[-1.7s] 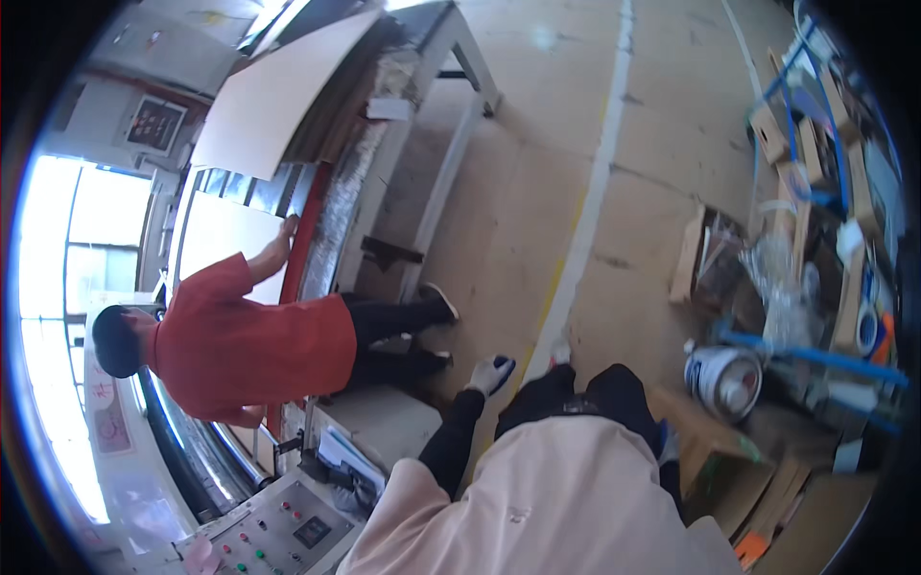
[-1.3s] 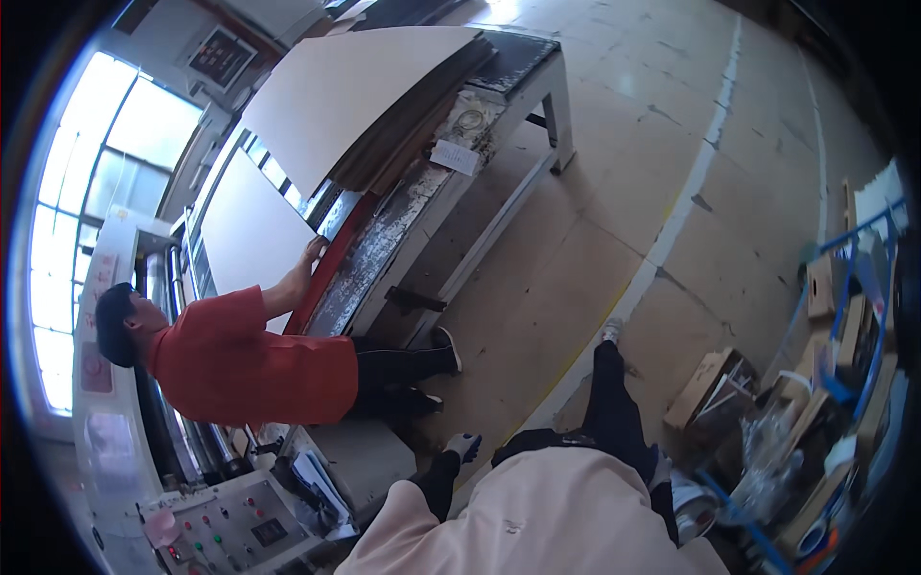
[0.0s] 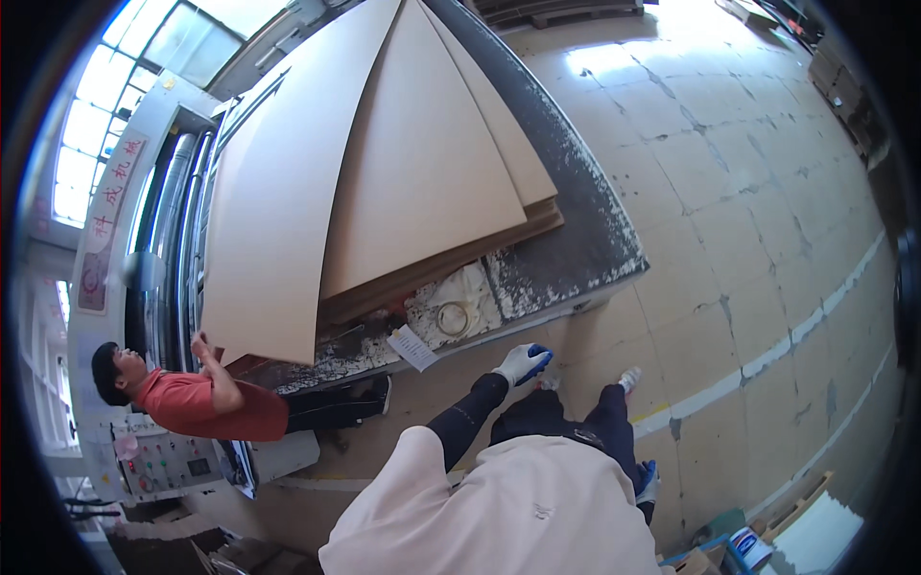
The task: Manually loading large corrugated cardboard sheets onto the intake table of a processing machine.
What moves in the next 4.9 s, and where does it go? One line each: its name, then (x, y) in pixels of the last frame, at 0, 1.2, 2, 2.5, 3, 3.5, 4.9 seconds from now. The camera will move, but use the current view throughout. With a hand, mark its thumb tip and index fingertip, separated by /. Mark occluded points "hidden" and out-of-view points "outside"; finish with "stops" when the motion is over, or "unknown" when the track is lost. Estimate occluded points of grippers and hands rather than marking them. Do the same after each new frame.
left hand: (547, 353)/(547, 356) (651, 206)/(651, 216) (613, 158)/(616, 168) (601, 132)/(604, 139) (533, 120)/(539, 122) (532, 135)/(539, 131) (502, 113)/(524, 123)
right hand: (655, 459)/(649, 460) (730, 369)/(725, 375) (733, 180)/(732, 186) (654, 89)/(657, 95) (558, 52)/(560, 57) (473, 29)/(474, 32) unknown

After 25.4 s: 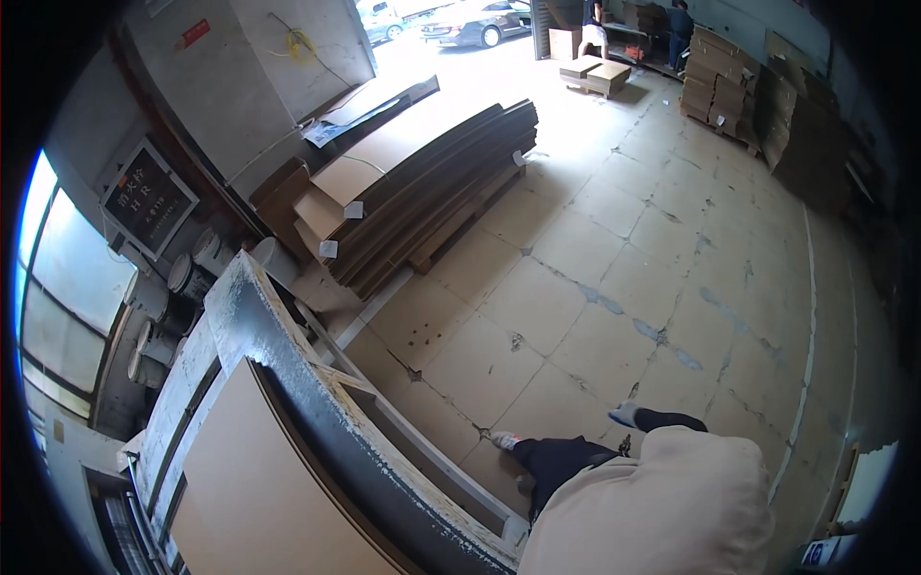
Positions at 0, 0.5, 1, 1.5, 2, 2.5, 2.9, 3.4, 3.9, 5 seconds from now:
left hand: (466, 468)/(454, 475) (508, 442)/(503, 447) (606, 542)/(614, 535) (700, 514)/(699, 511) (767, 478)/(762, 471) (767, 474)/(759, 471) (777, 510)/(766, 513) (784, 554)/(782, 548) unknown
right hand: (608, 414)/(617, 416) (577, 373)/(583, 378) (633, 370)/(638, 371) (548, 380)/(554, 377) (627, 556)/(623, 555) outside outside outside outside outside

